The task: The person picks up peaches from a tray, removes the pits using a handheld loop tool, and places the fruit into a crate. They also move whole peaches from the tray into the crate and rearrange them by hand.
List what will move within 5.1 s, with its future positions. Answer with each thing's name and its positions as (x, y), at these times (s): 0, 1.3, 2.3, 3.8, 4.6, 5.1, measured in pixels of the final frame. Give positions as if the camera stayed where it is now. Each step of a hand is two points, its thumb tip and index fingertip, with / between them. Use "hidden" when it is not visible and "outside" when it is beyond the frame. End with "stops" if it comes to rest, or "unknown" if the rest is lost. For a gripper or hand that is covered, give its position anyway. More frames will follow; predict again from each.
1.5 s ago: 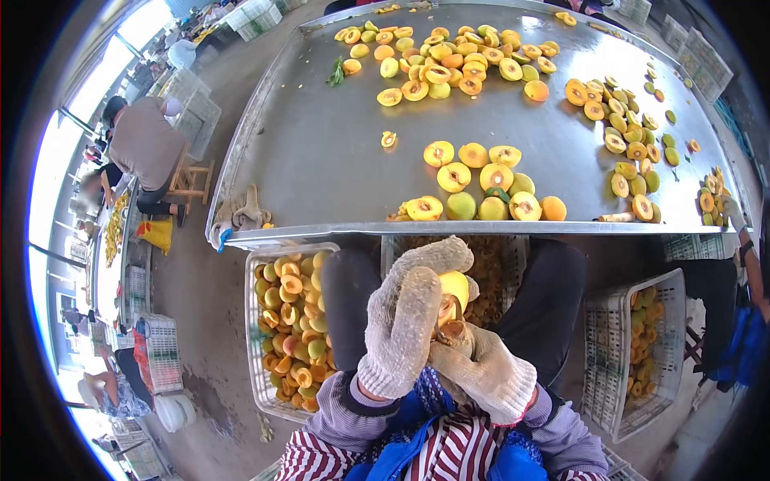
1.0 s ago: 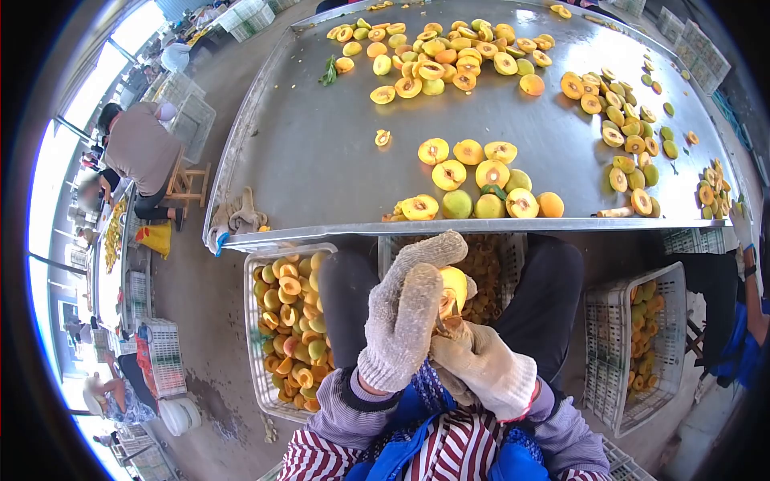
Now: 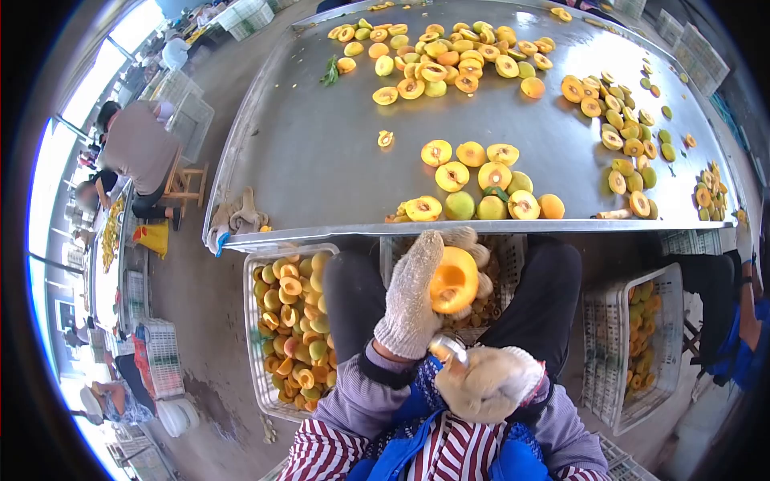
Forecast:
metal loop pitting tool: (450, 352) (451, 296) (484, 281) (501, 339) (505, 285) (506, 277)
yellow peach half: (422, 208) (422, 208) (475, 256) (458, 272) hidden hidden
yellow peach half: (452, 177) (452, 177) (452, 177) (452, 177) (466, 177) (505, 240)
left hand: (427, 234)/(466, 240) (386, 231)/(379, 206) (461, 220)/(473, 217) (441, 219)/(472, 235) (473, 186)/(451, 166) (490, 225)/(500, 202)
right hand: (468, 391)/(474, 402) (443, 317)/(441, 317) (468, 307)/(481, 293) (513, 378)/(498, 388) (491, 307)/(496, 313) (488, 297)/(490, 291)

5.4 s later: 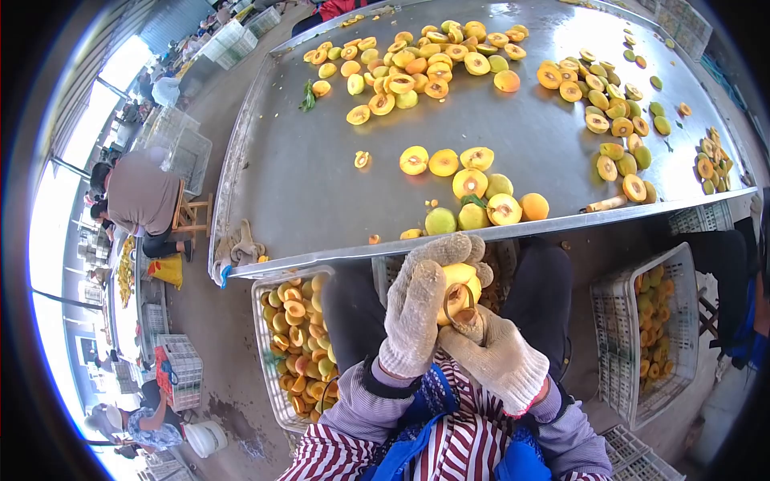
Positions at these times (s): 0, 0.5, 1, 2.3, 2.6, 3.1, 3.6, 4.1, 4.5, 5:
metal loop pitting tool: (463, 313) (471, 320) (474, 326) (483, 356) (484, 344) (448, 339) (462, 318) (454, 306) (454, 308) (464, 331)
yellow peach half: (457, 292) (465, 308) (481, 310) (498, 329) (405, 304) hidden hidden hidden hidden hidden
green-yellow peach half: (440, 222) (440, 222) (440, 222) (440, 222) (440, 222) (466, 218) (415, 190) (430, 261) (445, 288) (473, 300)
left hand: (429, 276)/(463, 246) (425, 284)/(461, 256) (427, 304)/(464, 254) (500, 351)/(516, 310) (387, 270)/(409, 266) (454, 244)/(458, 225) (412, 195)/(400, 182) (370, 222)/(430, 222) (398, 249)/(452, 248) (464, 270)/(478, 271)
right hand: (441, 335)/(445, 322) (443, 345)/(442, 331) (446, 347)/(446, 334) (495, 370)/(483, 392) (483, 376)/(481, 391) (437, 359)/(431, 356) (442, 337)/(441, 329) (438, 337)/(447, 323) (438, 332)/(456, 321) (435, 355)/(448, 363)

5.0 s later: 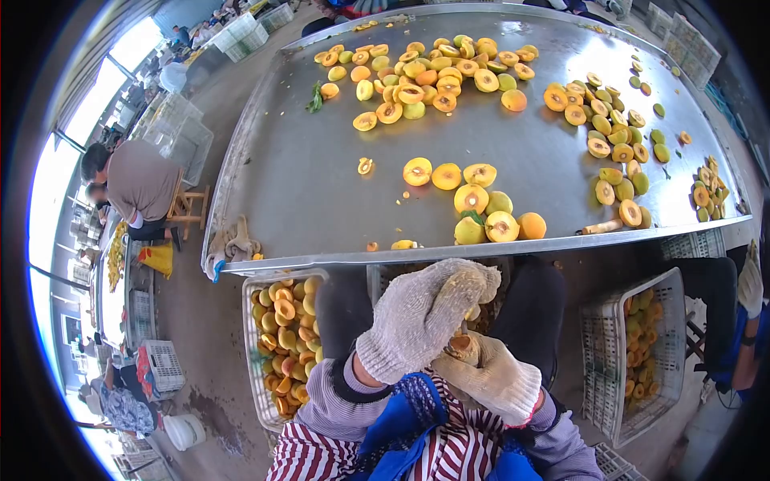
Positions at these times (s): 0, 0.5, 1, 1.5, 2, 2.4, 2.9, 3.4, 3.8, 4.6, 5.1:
metal loop pitting tool: (461, 343) (501, 314) (461, 332) (466, 349) (481, 378) (510, 318) (540, 207) (486, 205) (471, 205) hidden hidden
green-yellow peach half: (470, 313) (440, 311) (454, 315) (476, 325) (472, 355) (344, 305) hidden hidden hidden hidden hidden
yellow peach half: (480, 174) (480, 174) (480, 174) (480, 174) (480, 174) (480, 174) (480, 174) (476, 187) (397, 208) (344, 347) (352, 373)
orange peach half: (531, 226) (531, 226) (531, 226) (531, 226) (531, 226) (531, 226) (506, 228) (479, 231) (457, 233) stops
left hand: (468, 283)/(480, 285) (448, 310)/(456, 272) (427, 305)/(457, 267) (478, 295)/(493, 290) (497, 381)/(518, 332) (340, 283)/(338, 266) (379, 235)/(366, 201) (478, 198)/(481, 176) (398, 222)/(397, 193) (321, 347)/(354, 318) (341, 382)/(380, 349)
right hand: (432, 365)/(443, 373) (470, 335)/(472, 326) (438, 354)/(449, 335) (444, 366)/(448, 385) (479, 397)/(464, 407) (493, 343)/(493, 355) (523, 215)/(528, 220) (475, 211)/(482, 207) (449, 216)/(448, 222) (401, 323)/(402, 320) (395, 343)/(406, 333)

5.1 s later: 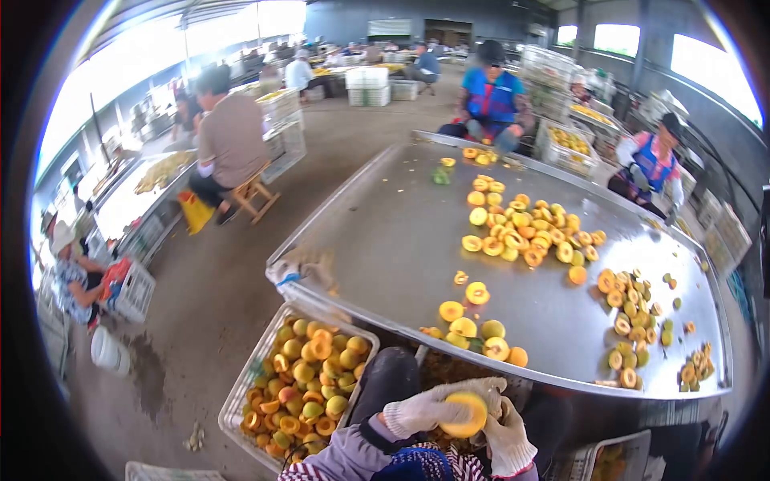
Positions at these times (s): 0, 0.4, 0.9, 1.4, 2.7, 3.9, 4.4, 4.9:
metal loop pitting tool: hidden hidden (499, 399) (493, 403) (503, 445) (512, 390) (507, 396) (512, 406)
yellow peach half: (463, 414) (480, 413) (496, 372) (507, 381) (536, 392) hidden hidden hidden
orange-yellow peach half: (463, 327) (463, 327) (463, 327) (463, 327) (463, 327) (491, 354) (497, 373) (519, 385)
left hand: (473, 413)/(497, 399) (490, 416)/(505, 402) (478, 356)/(496, 347) (483, 370)/(499, 359) (527, 362)/(544, 385) (496, 326)/(507, 330) (502, 346)/(512, 344) (526, 368)/(530, 362)
right hand: (477, 408)/(482, 404) (473, 417)/(484, 399) (491, 420)/(499, 403) (482, 423)/(494, 414) (487, 466)/(479, 470) (501, 403)/(508, 396) (495, 411)/(502, 405) (497, 413)/(489, 412)

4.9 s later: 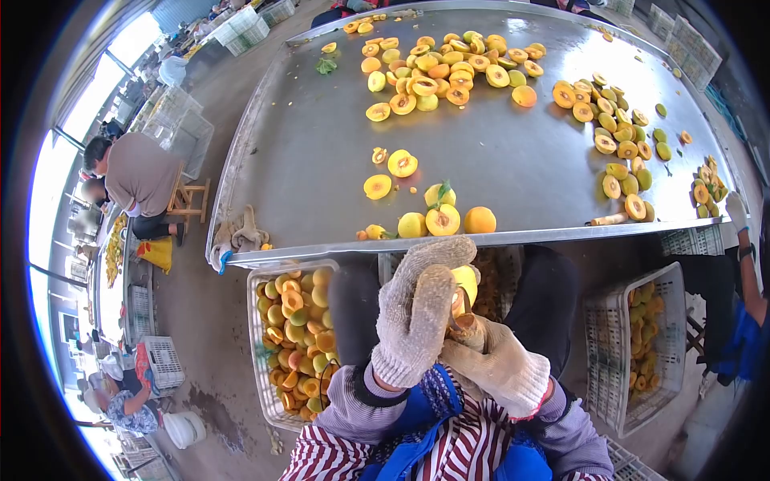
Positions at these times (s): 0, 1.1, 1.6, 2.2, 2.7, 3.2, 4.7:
metal loop pitting tool: (463, 320) (487, 333) (493, 352) (482, 347) (467, 314) (488, 302) (503, 304)
orange-yellow peach half: (462, 287) hidden (514, 321) (487, 314) hidden hidden hidden
yellow peach half: (443, 220) (443, 220) (443, 220) (443, 220) (443, 220) (457, 214) (487, 331)
left hand: (439, 277)/(456, 254) (492, 286)/(494, 256) (502, 329)/(510, 301) (477, 266)/(512, 289) (336, 288)/(331, 277) (461, 221)/(444, 202) (488, 300)/(493, 275)
right hand: (438, 343)/(436, 335) (459, 349)/(466, 366) (489, 378)/(475, 389) (500, 371)/(485, 387) (460, 344)/(456, 343) (473, 323)/(476, 309) (492, 322)/(503, 299)

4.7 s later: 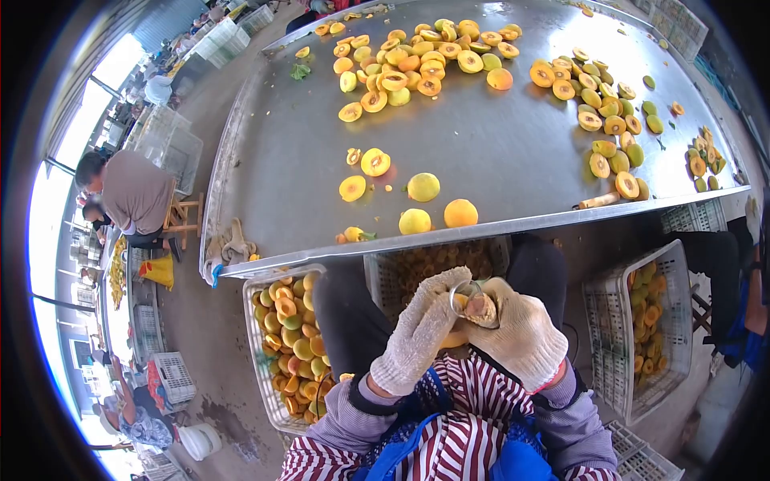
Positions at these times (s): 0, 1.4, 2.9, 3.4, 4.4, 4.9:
metal loop pitting tool: (472, 304) (476, 343) (411, 319) (404, 305) (399, 375) (397, 342)
orange-yellow peach half: (353, 188) (353, 188) (368, 192) (345, 263) (415, 346) hidden
left hand: (453, 302)/(461, 273) (482, 301)/(488, 289) (366, 194)/(350, 182) (319, 257)/(336, 226) (367, 344)/(408, 339) (338, 266)/(337, 251)
right hand: (461, 324)/(472, 299) (448, 355)/(454, 367) (396, 348)/(404, 350) (382, 333)/(402, 320) (398, 397)/(404, 393) (392, 375)/(404, 378)

